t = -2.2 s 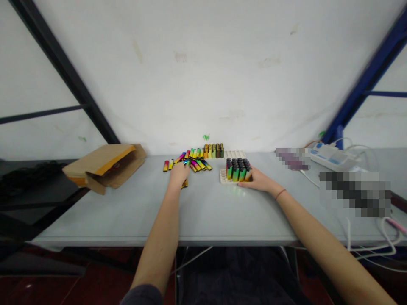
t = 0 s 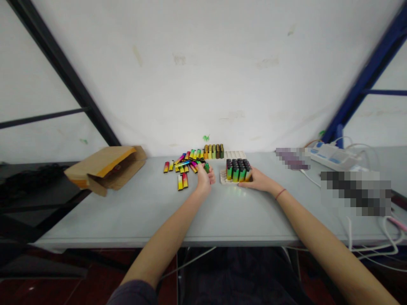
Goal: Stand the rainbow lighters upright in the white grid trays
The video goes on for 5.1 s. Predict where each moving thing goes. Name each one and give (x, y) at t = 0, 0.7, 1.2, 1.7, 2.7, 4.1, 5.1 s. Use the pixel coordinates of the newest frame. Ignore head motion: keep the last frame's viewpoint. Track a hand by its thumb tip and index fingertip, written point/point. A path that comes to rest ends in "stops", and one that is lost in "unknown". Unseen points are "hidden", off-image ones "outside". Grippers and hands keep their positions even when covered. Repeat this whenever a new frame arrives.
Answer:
green and yellow lighter: (207, 168) (228, 174) stops
red and yellow lighter: (185, 180) (185, 180) (185, 180) (185, 180) hidden (206, 168) (207, 168)
left hand: (203, 162)/(208, 170) (232, 173)/(232, 172) (230, 173)/(231, 167) (188, 177)/(183, 178) unknown

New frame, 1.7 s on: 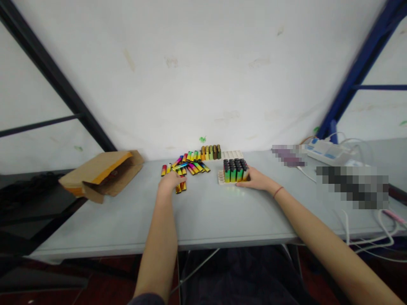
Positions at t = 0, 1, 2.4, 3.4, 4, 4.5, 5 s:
red and yellow lighter: (183, 185) hidden (203, 169) (205, 170) (204, 170) (217, 165) (220, 166)

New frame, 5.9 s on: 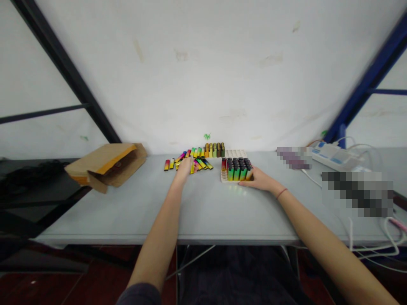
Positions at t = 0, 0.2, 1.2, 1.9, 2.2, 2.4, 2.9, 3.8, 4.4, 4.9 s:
silver and yellow lighter: (192, 164) (197, 164) (208, 165) (208, 165) (209, 165) (210, 166) (212, 163) (223, 166) stops
left hand: (192, 157)/(194, 159) (195, 154)/(199, 156) (204, 160)/(209, 167) (203, 154)/(209, 168) (205, 156)/(209, 167) (207, 158)/(211, 166) (217, 157)/(215, 165) (221, 167)/(224, 161) (173, 159)/(171, 154) (185, 163)/(182, 162)

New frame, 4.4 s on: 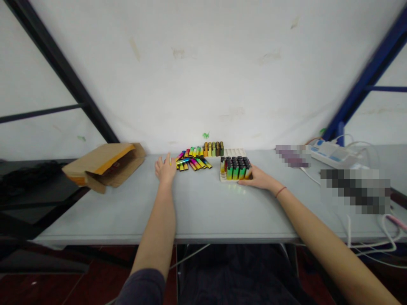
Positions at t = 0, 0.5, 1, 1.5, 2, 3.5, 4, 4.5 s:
blue and yellow lighter: hidden (181, 163) (185, 163) (182, 153) (190, 155) (202, 162) (217, 162) (222, 165)
left hand: (172, 159)/(169, 154) (184, 163)/(181, 161) (187, 165)/(185, 160) (184, 155)/(184, 156) (198, 151)/(195, 154) (199, 156)/(203, 164) (221, 162)/(220, 161) (224, 167)/(221, 161)

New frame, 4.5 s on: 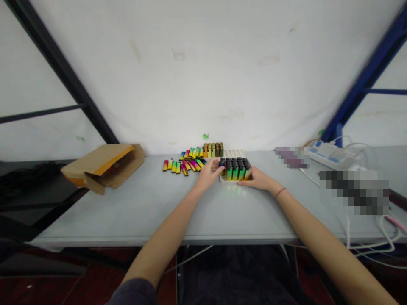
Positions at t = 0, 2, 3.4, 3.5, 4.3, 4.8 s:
magenta and yellow lighter: (192, 166) hidden (207, 166) (208, 167) (214, 166) (222, 170)

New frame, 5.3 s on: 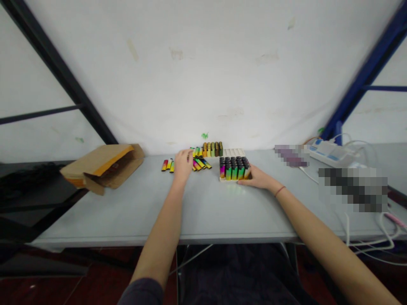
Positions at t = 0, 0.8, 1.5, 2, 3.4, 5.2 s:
red and yellow lighter: (165, 165) (165, 165) (165, 165) hidden (199, 158) (200, 162)
left hand: (192, 156)/(195, 152) (183, 164)/(180, 162) (204, 168)/(201, 162) (172, 162)/(171, 159) (207, 151)/(202, 157) (198, 151)/(202, 161)

